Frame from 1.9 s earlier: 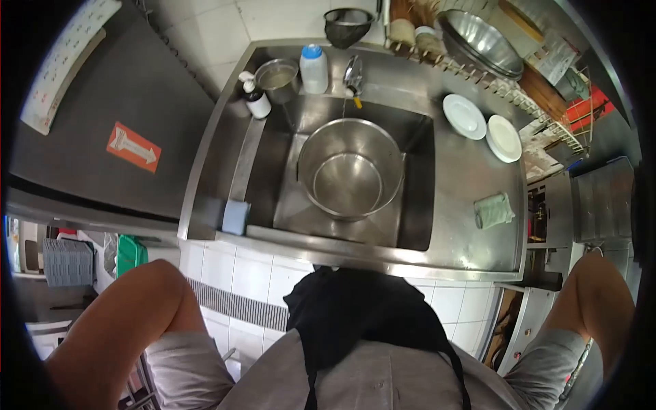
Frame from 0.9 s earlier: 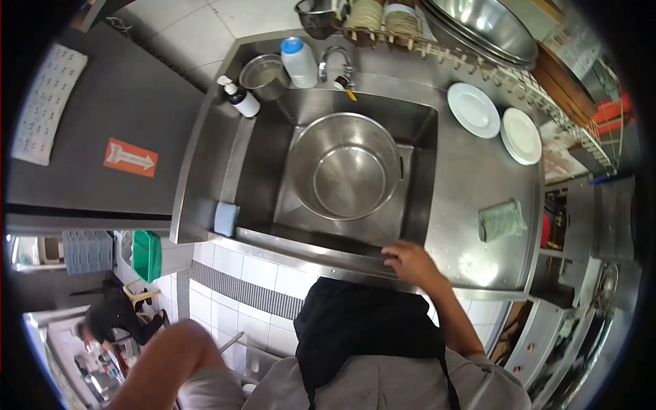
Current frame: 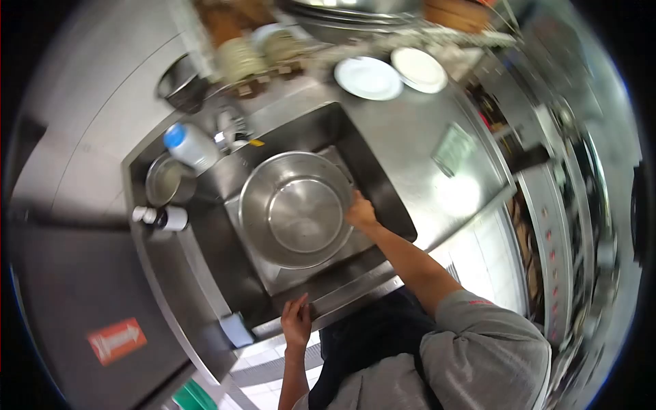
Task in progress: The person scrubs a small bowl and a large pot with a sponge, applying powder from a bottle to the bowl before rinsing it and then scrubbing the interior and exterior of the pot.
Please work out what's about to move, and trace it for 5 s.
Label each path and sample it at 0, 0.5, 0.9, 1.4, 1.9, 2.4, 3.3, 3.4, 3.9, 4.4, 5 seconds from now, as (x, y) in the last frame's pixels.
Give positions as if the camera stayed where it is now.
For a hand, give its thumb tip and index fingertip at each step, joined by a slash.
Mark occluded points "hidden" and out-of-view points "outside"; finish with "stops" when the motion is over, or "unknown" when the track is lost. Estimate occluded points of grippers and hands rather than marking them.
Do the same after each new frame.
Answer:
large steel pot: (297, 210) (330, 228) (313, 227) stops
small steel bowl: hidden hidden (413, 196) (413, 196) hidden hidden hidden hidden (485, 272) (429, 196) (416, 166)
blue and green sponge: hidden hidden hidden hidden hidden hidden hidden hidden (482, 273) (425, 197) (405, 164)
left hand: (307, 307)/(308, 296) (359, 301)/(358, 286) (386, 275)/(376, 268) (373, 279)/(362, 275) (384, 278)/(368, 275) (387, 277)/(371, 276) (389, 274)/(380, 269) (388, 274)/(382, 267) (388, 276)/(384, 266) (291, 270)/(279, 258) (287, 306)/(275, 297)
right hand: (351, 211)/(357, 191) (408, 237)/(412, 219) (440, 279)/(440, 277) (405, 227)/(406, 221) (397, 200)/(403, 196) (391, 200)/(396, 196) (415, 229)/(417, 224) (426, 234)/(428, 228) (501, 269)/(497, 270) (446, 207)/(444, 206) (403, 174)/(395, 158)

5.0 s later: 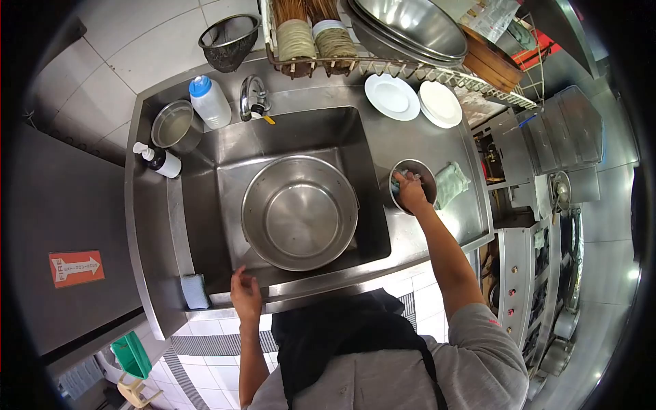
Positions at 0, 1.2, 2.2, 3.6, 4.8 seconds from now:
blue and green sponge: (401, 182) (258, 184) (405, 179) (269, 237) (400, 183)
left hand: (253, 280)/(244, 266) (252, 285)/(244, 279) (253, 283)/(240, 274) (251, 284)/(239, 276) (290, 246)/(279, 227)
right hand: (396, 190)/(393, 174) (259, 190)/(260, 181) (408, 194)/(398, 170) (271, 243)/(267, 236) (399, 195)/(404, 180)

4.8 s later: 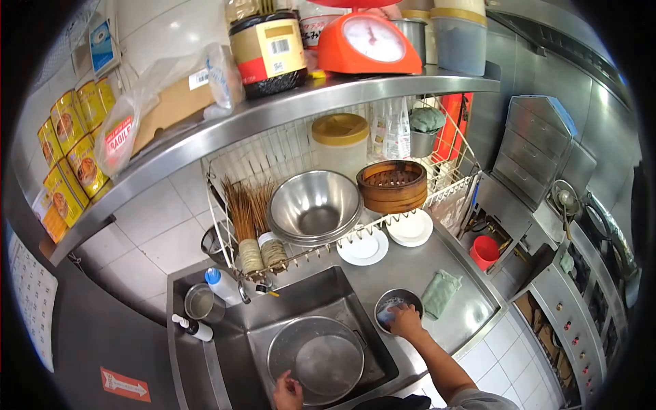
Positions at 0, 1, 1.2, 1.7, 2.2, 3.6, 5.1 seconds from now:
blue and green sponge: (390, 314) (394, 316) (394, 316) (394, 316) (394, 316) (394, 316) (346, 351)
crumpled green cloth: (426, 119) (426, 119) (426, 119) (428, 119) (427, 105) (434, 125) hidden
steel wool scourer: hidden hidden hidden hidden hidden (473, 280) (331, 367)
left hand: (298, 384)/(288, 372) (353, 326)/(351, 315) (478, 186)/(483, 174) (429, 130)/(419, 113) (426, 112)/(418, 107) (437, 119)/(425, 105) (318, 362)/(320, 354)
right hand: (388, 325)/(390, 311) (420, 307)/(416, 300) (454, 292)/(450, 286) (488, 245)/(484, 238) (488, 157)/(485, 150) (472, 272)/(468, 270) (338, 344)/(335, 343)

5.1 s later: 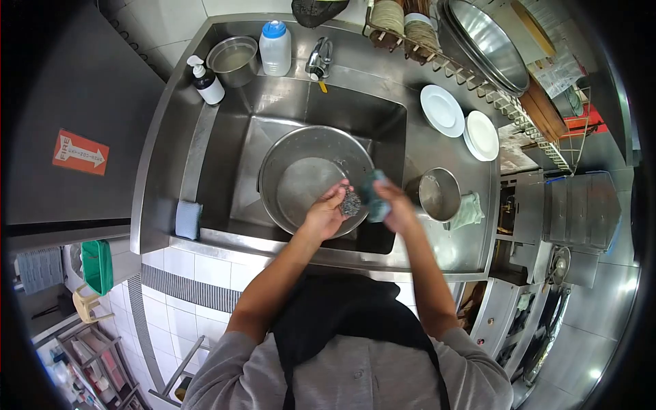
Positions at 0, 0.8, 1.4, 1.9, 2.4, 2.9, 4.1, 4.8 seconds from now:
blue and green sponge: (374, 196) (391, 186) (440, 184) (438, 190) (430, 192) (449, 187) (318, 239) hidden
left hand: (340, 188)/(346, 181) (265, 215)/(255, 205) (260, 219)/(254, 206) (259, 213)/(258, 203) (353, 204)/(355, 197) (251, 182)/(246, 179) (256, 193)/(256, 186) (264, 169)/(264, 161)
right hand: (379, 183)/(372, 180) (390, 195)/(394, 172) (430, 195)/(425, 185) (428, 197)/(433, 187) (424, 199)/(428, 182) (446, 192)/(450, 181) (319, 239)/(311, 232) (356, 196)/(359, 193)

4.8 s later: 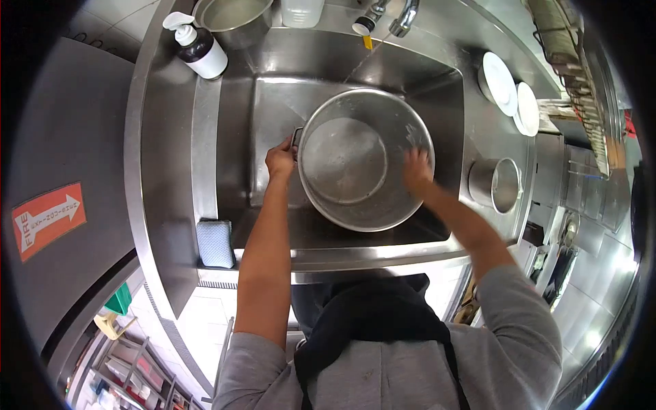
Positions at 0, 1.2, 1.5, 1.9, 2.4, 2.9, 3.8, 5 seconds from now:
blue and green sponge: hidden hidden (381, 205) (382, 174) (363, 172) (347, 170) (344, 156) hidden
left hand: (292, 148)/(289, 136) (309, 163)/(302, 158) (298, 146)/(288, 138) (299, 159)/(289, 145) (297, 162)/(287, 149) (299, 159)/(291, 146) (304, 157)/(293, 145) (307, 155)/(298, 145)
right hand: (406, 173)/(407, 167) (415, 172)/(413, 164) (384, 206)/(380, 202) (387, 183)/(384, 177) (346, 195)/(329, 188) (353, 179)/(346, 173) (345, 169)/(340, 157) (317, 182)/(316, 171)

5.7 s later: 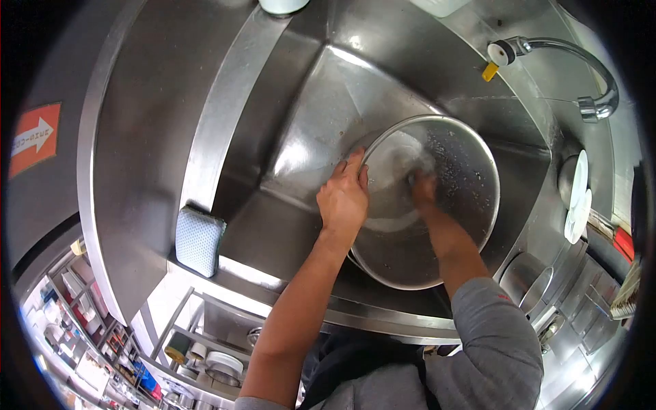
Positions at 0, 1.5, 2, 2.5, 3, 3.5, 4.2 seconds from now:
large steel pot: (424, 202) (432, 216) (431, 216) (424, 213) (421, 215) (428, 220) (421, 213)
blue and green sponge: (414, 178) hidden (423, 255) (411, 261) (400, 266) (393, 270) hidden
left hand: (364, 168)/(360, 148) (371, 172)/(365, 153) (370, 172)/(365, 153) (385, 148)/(384, 128) (348, 203)/(338, 181) (361, 181)/(357, 169) (369, 162)/(366, 148)
right hand: (400, 192)/(399, 184) (448, 250)/(449, 240) (412, 265)/(415, 259) (472, 234)/(477, 211) (405, 275)/(401, 263) (403, 282)/(399, 271) (355, 163)/(372, 152)

